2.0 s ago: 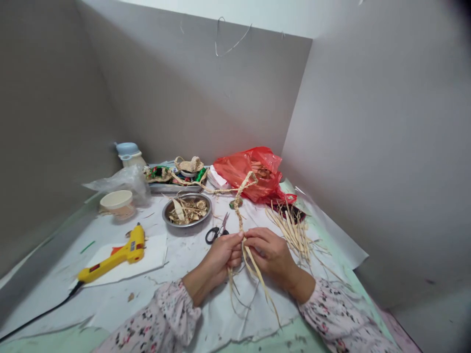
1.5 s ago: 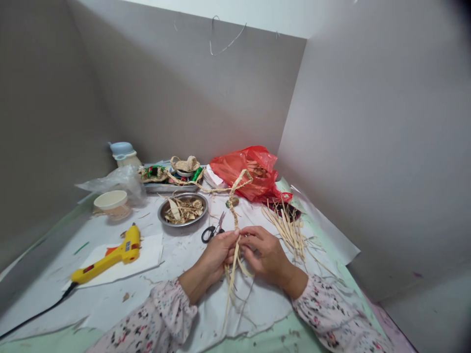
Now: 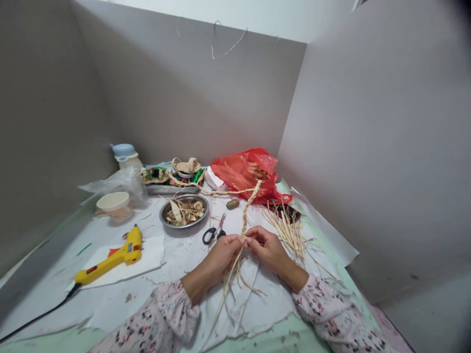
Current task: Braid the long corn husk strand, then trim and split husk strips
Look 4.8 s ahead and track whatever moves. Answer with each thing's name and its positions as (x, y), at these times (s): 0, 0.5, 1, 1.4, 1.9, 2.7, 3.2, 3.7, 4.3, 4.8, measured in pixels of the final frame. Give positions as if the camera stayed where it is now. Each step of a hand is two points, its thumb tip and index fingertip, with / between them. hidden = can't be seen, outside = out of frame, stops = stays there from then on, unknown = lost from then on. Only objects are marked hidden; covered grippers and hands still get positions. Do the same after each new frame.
long braided corn husk strand: (247, 207) (252, 210) (253, 209) (256, 209) (256, 208) (257, 206) (257, 209) (250, 207) (243, 206) (247, 207)
left hand: (247, 242)/(246, 249) (246, 244)/(247, 251) (243, 242)/(243, 248) (249, 250)/(250, 254) (246, 254)/(247, 248) (249, 230)/(250, 235) (253, 237)/(246, 253) (254, 239)/(252, 252) (249, 233)/(241, 244) (252, 235)/(246, 245)
right hand: (248, 240)/(245, 238) (247, 240)/(246, 248) (249, 239)/(247, 244) (249, 235)/(248, 239) (249, 234)/(248, 238) (251, 233)/(254, 239) (253, 237)/(248, 242) (255, 240)/(251, 246) (249, 254)/(242, 251) (252, 241)/(253, 243)

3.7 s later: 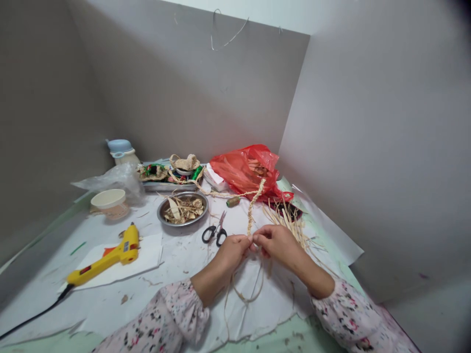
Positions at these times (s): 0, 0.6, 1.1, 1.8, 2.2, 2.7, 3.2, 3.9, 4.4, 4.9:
long braided corn husk strand: (251, 205) (243, 204) (248, 205) (240, 201) (237, 200) (235, 199) (239, 198) stops
thin corn husk strip: hidden hidden hidden hidden (294, 237) (296, 198) (357, 213) (268, 278) (262, 282) (235, 285)
left hand: (255, 238)/(253, 250) (250, 232)/(242, 243) (253, 233)/(247, 244) (247, 230)/(245, 237) (244, 228)/(243, 236) (243, 227)/(243, 234) (245, 229)/(245, 237) stops
right hand: (256, 238)/(252, 245) (250, 253)/(242, 250) (253, 239)/(255, 241) (284, 232)/(287, 239) (290, 240)/(291, 243) (291, 222)/(290, 227) (298, 198)/(300, 195) (252, 243)/(244, 241) stops

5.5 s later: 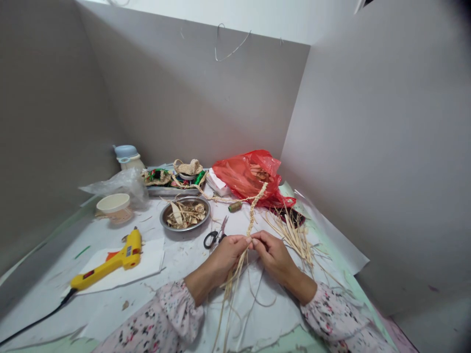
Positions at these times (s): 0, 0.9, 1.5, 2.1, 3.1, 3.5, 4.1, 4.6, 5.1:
long braided corn husk strand: (252, 207) (261, 210) (261, 211) (269, 212) (266, 211) (261, 209) (261, 213) (248, 210) (250, 210)
left hand: (253, 239)/(249, 252) (249, 245)/(247, 253) (246, 243)/(248, 253) (256, 251)/(260, 264) (248, 235)/(250, 234) (258, 242)/(254, 256) (249, 242)/(248, 255) (248, 241)/(240, 252) (246, 235)/(246, 245)
right hand: (255, 242)/(249, 245) (254, 243)/(246, 248) (256, 244)/(253, 249) (258, 236)/(255, 242) (254, 238)/(257, 248) (253, 243)/(255, 252) (254, 242)/(251, 251) (249, 254)/(246, 255) (242, 270)/(245, 281)

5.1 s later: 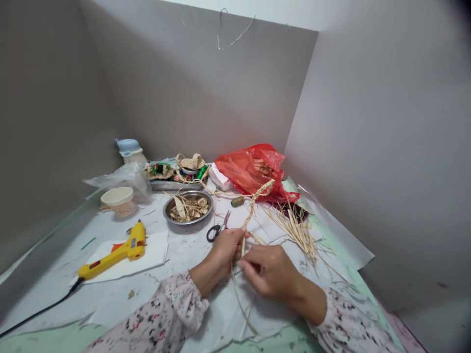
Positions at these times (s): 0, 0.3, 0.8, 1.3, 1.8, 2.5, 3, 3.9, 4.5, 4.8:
long braided corn husk strand: (252, 203) (254, 202) (253, 202) (253, 202) (252, 201) (251, 201) (261, 204) (269, 213) stops
thin corn husk strip: hidden hidden (294, 227) (302, 191) (278, 261) (266, 268) (229, 289) (227, 294) hidden hidden
left hand: (248, 228)/(248, 238) (250, 229)/(249, 238) (250, 230)/(250, 238) (251, 229)/(252, 238) (252, 230)/(248, 239) (254, 229)/(248, 238) (256, 233)/(254, 243) (253, 241)/(252, 248) (251, 237)/(249, 247) (258, 247)/(258, 252)
right hand: (245, 263)/(248, 273) (279, 223)/(276, 224) (298, 236)/(295, 237) (280, 213)/(279, 213) (259, 242)/(252, 238) (257, 249)/(249, 249) (260, 231)/(252, 233) (256, 238)/(254, 244) (258, 236)/(257, 241) (259, 231)/(258, 237)

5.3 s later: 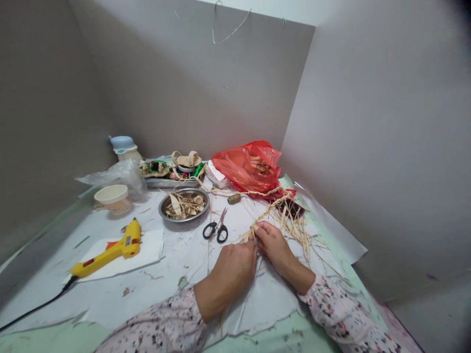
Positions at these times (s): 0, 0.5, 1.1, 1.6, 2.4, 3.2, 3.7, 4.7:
long braided corn husk strand: (269, 209) (267, 208) (262, 207) (258, 208) (253, 200) (262, 206) (263, 207) (271, 211)
left hand: (257, 249)/(255, 253) (244, 223)/(245, 232) (256, 233)/(248, 249) (245, 231)/(244, 243) (246, 226)/(245, 237) (253, 233)/(254, 247) (246, 235)/(245, 243) (260, 247)/(256, 259)

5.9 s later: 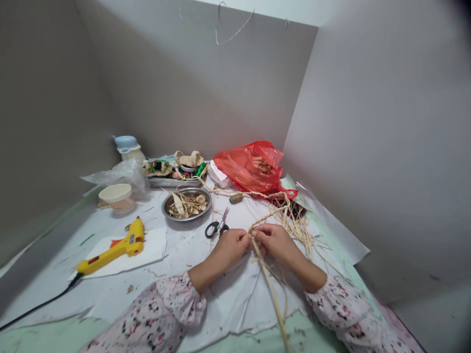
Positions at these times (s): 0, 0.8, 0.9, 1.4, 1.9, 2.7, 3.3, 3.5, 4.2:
long braided corn husk strand: (271, 214) (248, 202) (250, 202) (264, 203) (226, 204) (234, 203) (234, 202) (235, 202) (241, 199)
left hand: (249, 238)/(247, 249) (249, 231)/(240, 239) (249, 230)/(244, 239) (254, 239)/(254, 250) (251, 230)/(249, 243) (254, 235)/(254, 246) (253, 240)/(252, 249) (251, 239)/(252, 250) (254, 242)/(257, 253)
right hand: (254, 233)/(249, 237) (250, 249)/(244, 244) (251, 250)/(243, 244) (268, 180)/(266, 194) (215, 196)/(224, 199) (255, 230)/(255, 245) (250, 236)/(248, 242) (252, 237)/(251, 241) (256, 230)/(255, 235)

